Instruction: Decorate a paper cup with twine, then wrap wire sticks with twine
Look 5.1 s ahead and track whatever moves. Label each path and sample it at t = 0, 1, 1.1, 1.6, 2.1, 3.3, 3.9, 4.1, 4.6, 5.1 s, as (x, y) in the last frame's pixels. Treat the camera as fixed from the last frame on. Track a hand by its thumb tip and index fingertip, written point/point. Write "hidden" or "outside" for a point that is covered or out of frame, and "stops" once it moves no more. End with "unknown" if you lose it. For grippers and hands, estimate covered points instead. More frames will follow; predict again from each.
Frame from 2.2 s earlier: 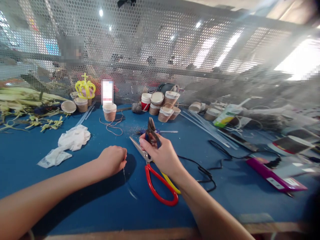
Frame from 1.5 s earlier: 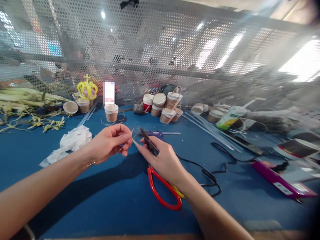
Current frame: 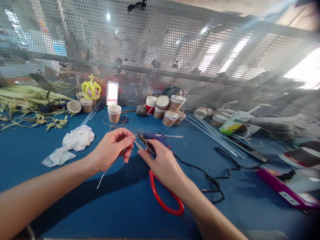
thin silver wire stick: (111, 163) (115, 165) (115, 165) (121, 175) (117, 169) (136, 141) (135, 140) (134, 138) (134, 139) hidden
left hand: (137, 137)/(133, 140) (135, 137)/(132, 140) (136, 138)/(132, 140) (136, 138)/(137, 146) (135, 140)/(133, 148) (136, 141)/(134, 152) (135, 142)/(137, 150) (134, 141)/(135, 147) (135, 142)/(133, 151) (132, 142)/(132, 149)
right hand: (140, 149)/(144, 149) (139, 150)/(142, 148) (139, 150)/(142, 150) (141, 149)/(145, 156) (140, 149)/(143, 156) (140, 150)/(145, 158) (140, 149)/(144, 157) (139, 151)/(143, 154) stops

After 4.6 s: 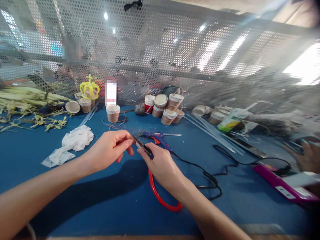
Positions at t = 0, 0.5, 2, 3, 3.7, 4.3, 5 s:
small black pliers: (143, 147) (142, 146) (143, 146) (144, 141) (142, 118) (143, 119) (145, 122)
thin silver wire stick: (132, 138) hidden hidden (132, 136) (121, 121) (127, 122) (133, 144)
left hand: (133, 141)/(132, 149) (130, 140)/(130, 147) (133, 141)/(135, 146) (129, 134)/(130, 140) (121, 124)/(124, 128) (128, 125)/(127, 133) (135, 147)/(132, 151)
right hand: (138, 148)/(141, 154) (136, 151)/(142, 152) (138, 149)/(143, 155) (137, 143)/(141, 149) (143, 120)/(143, 117) (130, 117)/(124, 123) (135, 136)/(138, 139)

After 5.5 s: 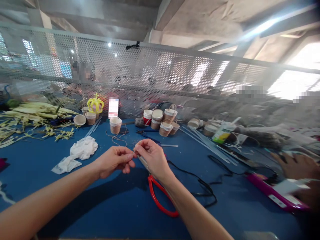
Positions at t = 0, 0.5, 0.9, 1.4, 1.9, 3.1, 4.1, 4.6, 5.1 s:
left hand: (137, 155)/(134, 158) (136, 156)/(135, 159) (134, 158)/(135, 164) (136, 158)/(135, 164) (136, 158)/(135, 165) (132, 155)/(130, 166) (132, 163)/(130, 170) (132, 160)/(128, 167) (132, 161)/(124, 170)
right hand: (136, 145)/(138, 147) (135, 149)/(136, 150) (137, 147)/(138, 148) (134, 147)/(136, 150) (133, 150)/(134, 152) (135, 147)/(137, 150) (136, 149)/(138, 153) (136, 149)/(138, 151) (134, 151)/(135, 154)

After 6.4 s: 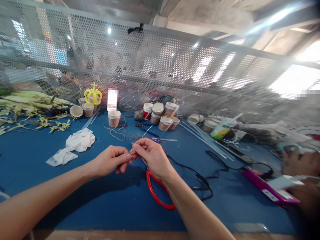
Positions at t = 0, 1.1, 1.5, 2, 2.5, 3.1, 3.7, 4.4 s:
thin silver wire stick: (137, 145) (134, 152) (133, 154) (133, 154) (134, 151) (135, 149) (135, 149) (135, 152)
right hand: (134, 145)/(135, 147) (140, 138)/(137, 142) (140, 139)/(136, 143) (140, 140)/(136, 144) (135, 144)/(134, 145) (131, 148)/(133, 149) (130, 149)/(133, 151) (138, 140)/(139, 145)

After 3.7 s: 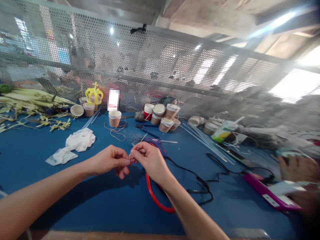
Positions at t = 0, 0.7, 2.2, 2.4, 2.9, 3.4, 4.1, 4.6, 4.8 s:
thin silver wire stick: (135, 150) (135, 153) (130, 153) (130, 152) (131, 150) (131, 150) (133, 150) (143, 141) (138, 146)
left hand: (134, 161)/(129, 167) (131, 159)/(132, 167) (130, 154)/(128, 160) (129, 154)/(128, 160) (130, 154)/(128, 160) (130, 153)/(128, 158) (129, 154)/(127, 162) (131, 153)/(127, 159) (127, 146)/(126, 149)
right hand: (130, 150)/(133, 153) (139, 141)/(140, 146) (134, 145)/(134, 148) (133, 146)/(133, 149) (135, 144)/(134, 146) (137, 143)/(135, 144) (145, 136)/(142, 138) (132, 149)/(127, 145) (135, 148)/(126, 150)

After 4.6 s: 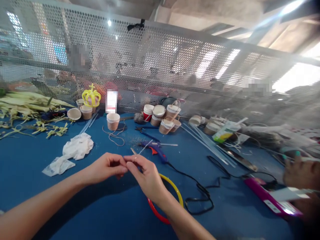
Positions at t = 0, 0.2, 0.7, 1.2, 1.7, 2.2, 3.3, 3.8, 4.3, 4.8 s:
thin silver wire stick: (141, 152) (135, 157) (142, 161) (143, 160) (131, 151) (114, 136) (120, 133) (117, 134) (114, 134) (110, 134)
brown twine strand: (115, 135) (115, 135) (115, 135) (115, 135) (115, 135) (114, 136) (110, 138) (104, 117) (111, 120) (115, 135)
left hand: (128, 166)/(124, 171) (124, 158)/(123, 161) (127, 162)/(128, 166) (140, 173)/(148, 172) (130, 149)/(133, 153) (109, 133)/(108, 133) (112, 131)/(110, 131) (98, 112)/(94, 111) (106, 115)/(102, 115) (97, 130)/(96, 130)
right hand: (128, 162)/(123, 157) (131, 161)/(123, 162) (127, 177)/(117, 190) (129, 185)/(121, 199) (117, 173)/(115, 185) (157, 148)/(158, 147) (128, 144)/(129, 131) (128, 127)/(127, 129) (123, 122)/(122, 120) (127, 143)/(125, 148)

